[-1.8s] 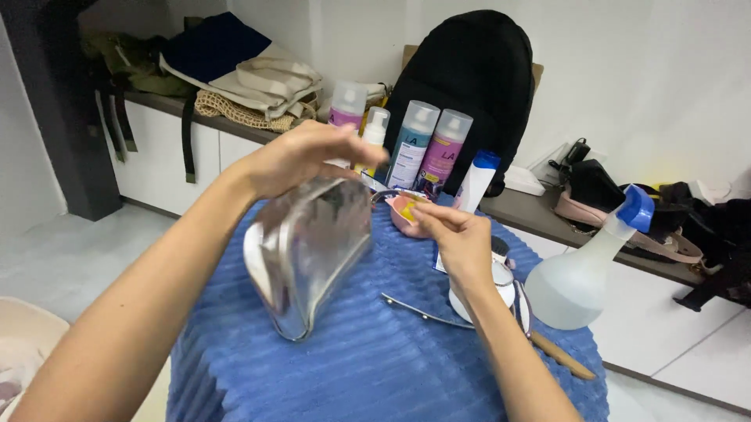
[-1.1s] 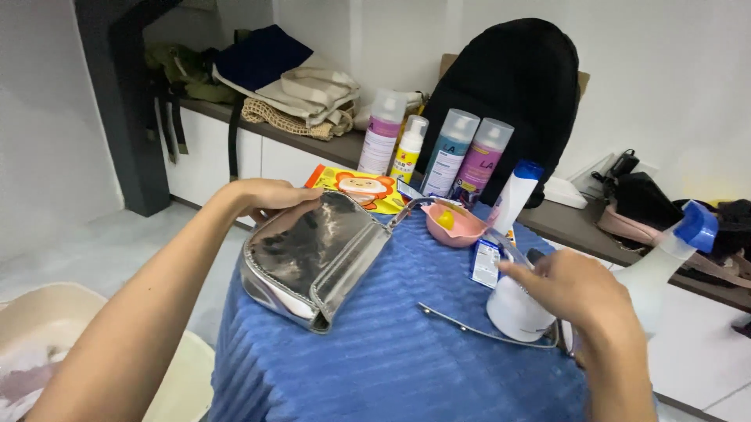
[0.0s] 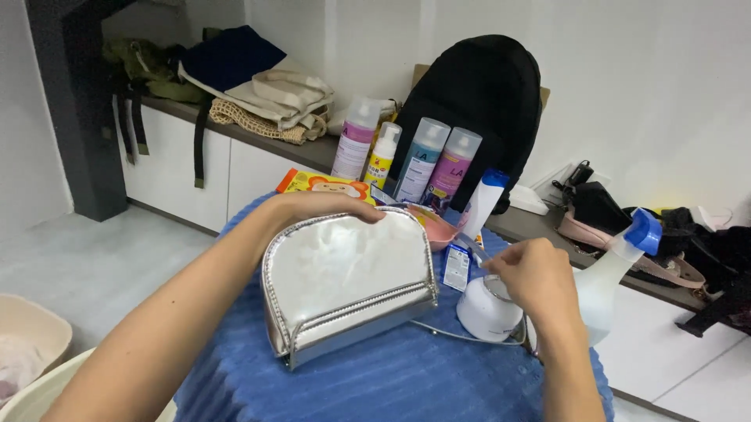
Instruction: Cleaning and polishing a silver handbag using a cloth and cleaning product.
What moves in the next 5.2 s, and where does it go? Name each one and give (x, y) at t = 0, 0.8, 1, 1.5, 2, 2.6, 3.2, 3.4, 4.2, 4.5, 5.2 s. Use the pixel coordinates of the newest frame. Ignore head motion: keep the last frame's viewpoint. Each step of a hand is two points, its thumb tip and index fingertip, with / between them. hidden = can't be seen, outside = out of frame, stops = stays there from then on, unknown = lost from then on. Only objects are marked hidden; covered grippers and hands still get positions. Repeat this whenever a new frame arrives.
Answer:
silver handbag: (349, 282) (334, 293) (334, 293) (338, 291) (341, 290) (341, 293) (341, 292) (340, 293) (328, 289) (327, 289) (345, 282)
white cream jar: (488, 309) (487, 308) (487, 308) (484, 308) (485, 309) (480, 310) (474, 301) (465, 296) stops
left hand: (405, 242)/(392, 236) (354, 231)/(360, 229) (354, 233)/(361, 229) (357, 226)/(365, 236) (357, 233)/(368, 232) (358, 231)/(367, 233) (361, 232)/(364, 235) (360, 232)/(361, 236) (355, 233)/(364, 236) (354, 236)/(363, 239) (368, 229)/(357, 241)
right hand: (486, 265)/(494, 269) (542, 222)/(506, 246) (500, 258)/(494, 249) (456, 319)/(497, 253) (508, 284)/(528, 289) (465, 293)/(488, 295) (484, 285)/(504, 276) (465, 275)/(470, 270) (325, 320)/(335, 286) (298, 368)/(310, 285) (258, 394)/(280, 289)

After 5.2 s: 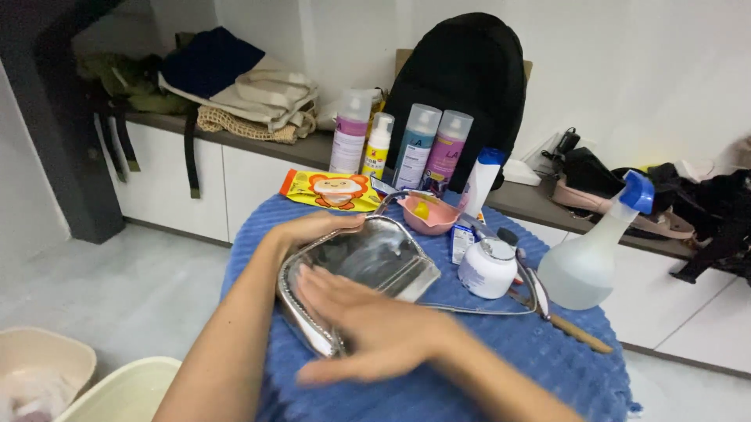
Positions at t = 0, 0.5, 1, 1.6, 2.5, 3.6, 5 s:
silver handbag: (358, 272) (351, 286) (352, 286) (355, 288) (353, 287) (348, 296) (340, 295)
left hand: (374, 218)/(364, 231) (371, 209)/(367, 223) (351, 243)/(367, 246) (350, 237)/(364, 234) (350, 247)/(361, 244) (347, 244)/(361, 241) (344, 241)/(351, 244)
right hand: (303, 382)/(301, 286) (326, 261)/(343, 225) (304, 304)/(315, 245) (376, 243)/(355, 222) (345, 361)/(312, 295) (347, 340)/(331, 272) (401, 315)/(360, 279)

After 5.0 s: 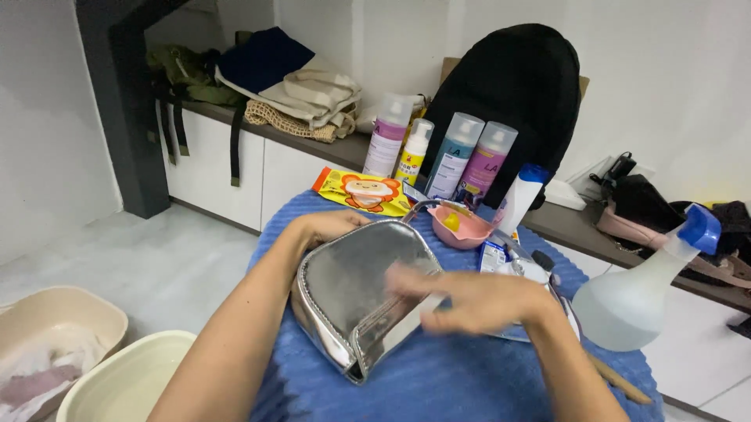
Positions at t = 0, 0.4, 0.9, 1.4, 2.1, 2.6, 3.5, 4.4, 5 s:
silver handbag: (365, 295) (368, 280) (365, 289) (358, 285) (364, 289) (373, 277) (360, 289) (369, 278) (363, 288)
right hand: (424, 323)/(387, 282) (349, 359)/(331, 292) (370, 277)/(419, 253) (349, 302)/(372, 251) (365, 276)/(402, 250) (310, 341)/(340, 278) (345, 247)/(366, 214) (333, 321)/(377, 269) (353, 250)/(387, 220)

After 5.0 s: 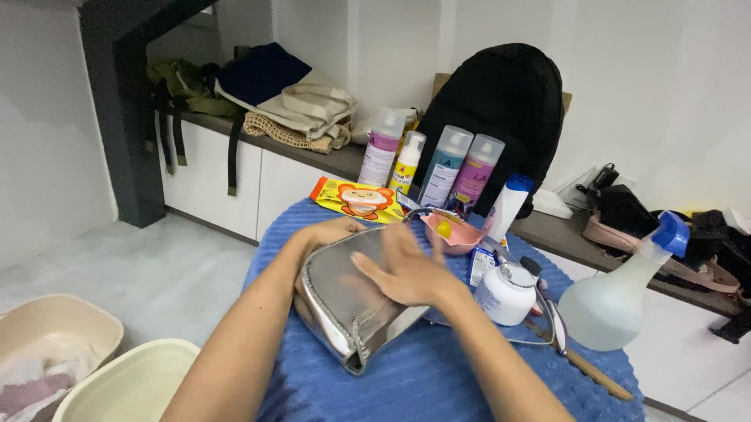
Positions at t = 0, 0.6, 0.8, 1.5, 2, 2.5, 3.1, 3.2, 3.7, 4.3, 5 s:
silver handbag: (358, 297) (359, 295) (361, 295) (374, 292) (373, 291) (379, 287) (364, 297) stops
left hand: (368, 248)/(377, 246) (379, 214)/(378, 242) (386, 209)/(392, 245) (386, 228)/(388, 235) (387, 226)/(389, 236) (390, 226)/(385, 226) (392, 228)/(387, 231) (393, 226)/(388, 230) (390, 227)/(383, 232) (390, 229)/(383, 235) (388, 231)/(381, 238)
right hand: (349, 258)/(381, 229) (336, 310)/(347, 264) (366, 270)/(385, 237) outside/(336, 340) outside/(389, 302) outside/(346, 302) (383, 298)/(384, 288) (385, 296)/(394, 286) (395, 282)/(400, 275) (400, 276)/(393, 264) (396, 286)/(399, 276)

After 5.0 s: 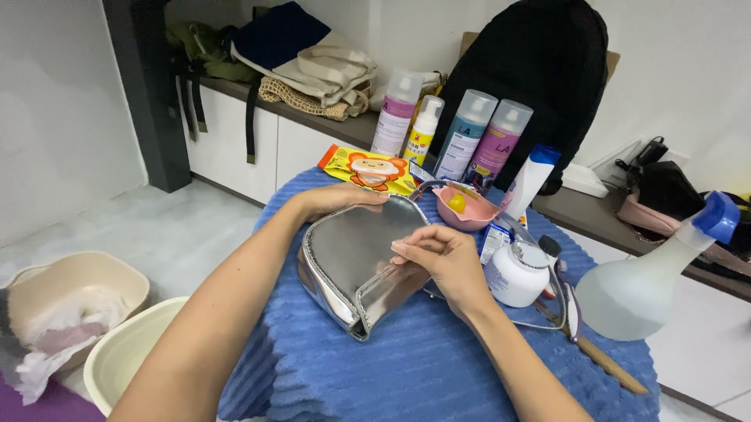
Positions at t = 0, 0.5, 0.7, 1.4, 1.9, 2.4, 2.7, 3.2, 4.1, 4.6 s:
right hand: (394, 250)/(398, 241) (392, 254)/(395, 238) (391, 254)/(392, 237) (401, 239)/(392, 237) (405, 237)/(397, 243) (398, 243)/(393, 239) (403, 246)/(413, 234) (410, 235)/(426, 232) (404, 247)/(433, 232) (401, 244)/(418, 239)

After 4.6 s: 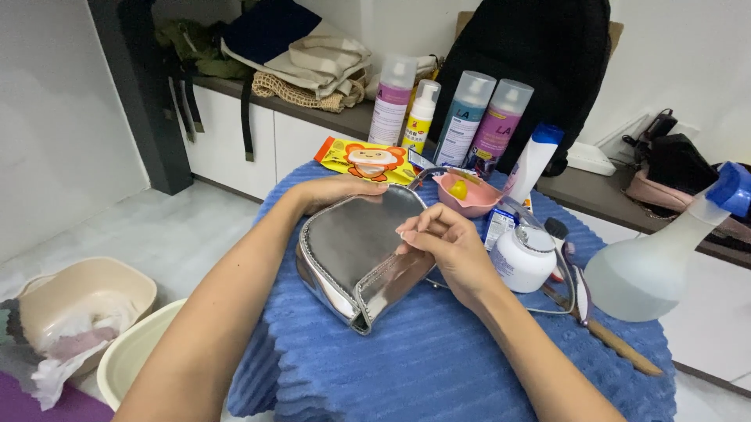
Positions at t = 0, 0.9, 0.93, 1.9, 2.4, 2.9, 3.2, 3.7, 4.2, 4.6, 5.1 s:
silver handbag: (360, 254) (361, 252) (360, 253) (373, 248) (385, 222) (410, 180) (402, 162) (372, 230) (366, 236) stops
left hand: (390, 186)/(388, 190) (390, 187)/(387, 192) (390, 188)/(387, 192) (395, 192)/(391, 193) (405, 152)/(413, 100) (423, 127)/(412, 66) (377, 86)/(358, 68) (393, 166)/(385, 157) (374, 181)/(373, 176) (373, 184)/(372, 173) (372, 182)/(368, 171)
right hand: (402, 235)/(419, 229) (400, 236)/(404, 226) (401, 235)/(403, 224) (455, 198)/(456, 193) (497, 183)/(508, 172) (491, 185)/(499, 175) (489, 186)/(495, 178) (493, 183)/(498, 170) (369, 337)/(377, 249) (346, 344)/(344, 261) (389, 276)/(408, 217)

